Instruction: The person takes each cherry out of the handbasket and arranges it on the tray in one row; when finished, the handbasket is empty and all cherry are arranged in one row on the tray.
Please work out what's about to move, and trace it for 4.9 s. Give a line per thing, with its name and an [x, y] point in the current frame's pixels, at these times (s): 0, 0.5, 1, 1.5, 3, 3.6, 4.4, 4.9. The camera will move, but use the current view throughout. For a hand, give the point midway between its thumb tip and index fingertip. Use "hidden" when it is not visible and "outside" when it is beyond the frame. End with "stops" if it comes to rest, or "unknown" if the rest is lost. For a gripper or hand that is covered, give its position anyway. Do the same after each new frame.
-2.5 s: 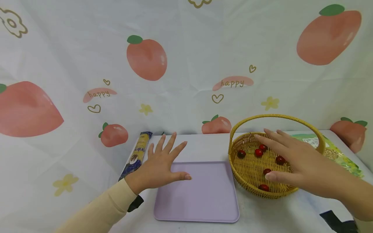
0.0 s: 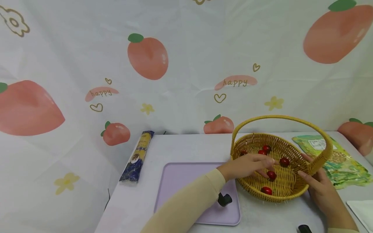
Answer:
red cherry: [266, 191] [266, 191] [272, 187] [273, 178] [226, 184] [232, 192] stops
left hand: [275, 165] [274, 193] [273, 192] [278, 184] [229, 186] [234, 194] [233, 193] [225, 173]

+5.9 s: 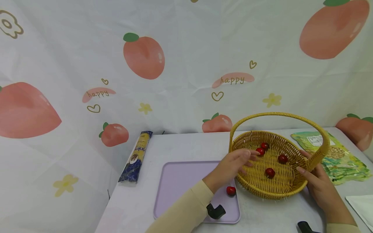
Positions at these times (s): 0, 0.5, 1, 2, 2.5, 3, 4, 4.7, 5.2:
red cherry: [270, 173] [270, 173] [270, 173] [272, 169] [271, 160] [255, 157] [226, 171] [220, 184] [221, 189]
left hand: [255, 154] [267, 150] [279, 162] [276, 175] [277, 163] [260, 159] [229, 174] [222, 187] [223, 192]

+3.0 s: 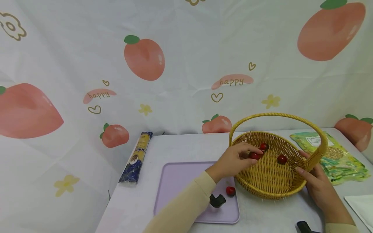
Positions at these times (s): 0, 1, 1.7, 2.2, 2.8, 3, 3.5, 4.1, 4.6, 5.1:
red cherry: [254, 157] [226, 171] [220, 184] [221, 189] stops
left hand: [259, 159] [228, 174] [222, 187] [223, 192] [223, 192] [223, 191] [220, 180] [227, 164] [245, 149] [254, 138]

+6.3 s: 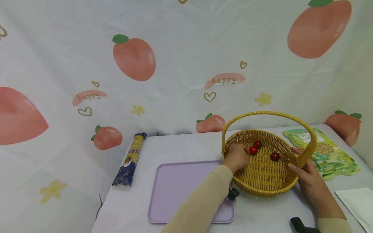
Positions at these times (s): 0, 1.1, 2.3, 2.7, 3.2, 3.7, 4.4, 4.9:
dark red cherry: hidden [255, 148] [234, 158] [222, 162] [209, 171] [205, 180] [205, 189] [206, 189]
left hand: [248, 158] [259, 150] [237, 159] [224, 163] [212, 173] [207, 181] [207, 190] [208, 191]

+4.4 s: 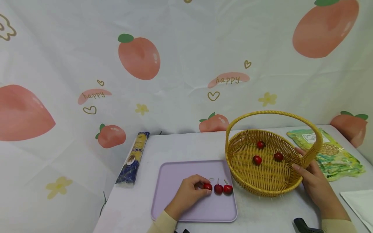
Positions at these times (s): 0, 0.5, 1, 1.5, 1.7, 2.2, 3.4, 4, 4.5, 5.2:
left hand: [210, 189] [211, 190] [208, 181] [209, 169] [215, 163] [235, 152] [267, 156] [263, 168] [263, 171] [269, 162]

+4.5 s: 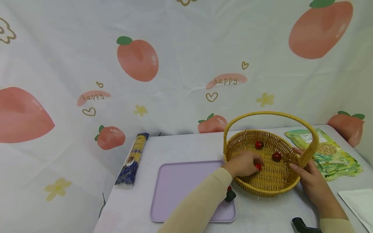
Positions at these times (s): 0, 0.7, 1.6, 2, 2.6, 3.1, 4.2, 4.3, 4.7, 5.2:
bright red cherry: [258, 166] [261, 161] [237, 158] [222, 158] [206, 168] [200, 179] [199, 189] stops
left hand: [261, 171] [267, 162] [241, 159] [225, 160] [209, 169] [202, 181] [200, 190] [200, 190] [197, 180] [205, 167]

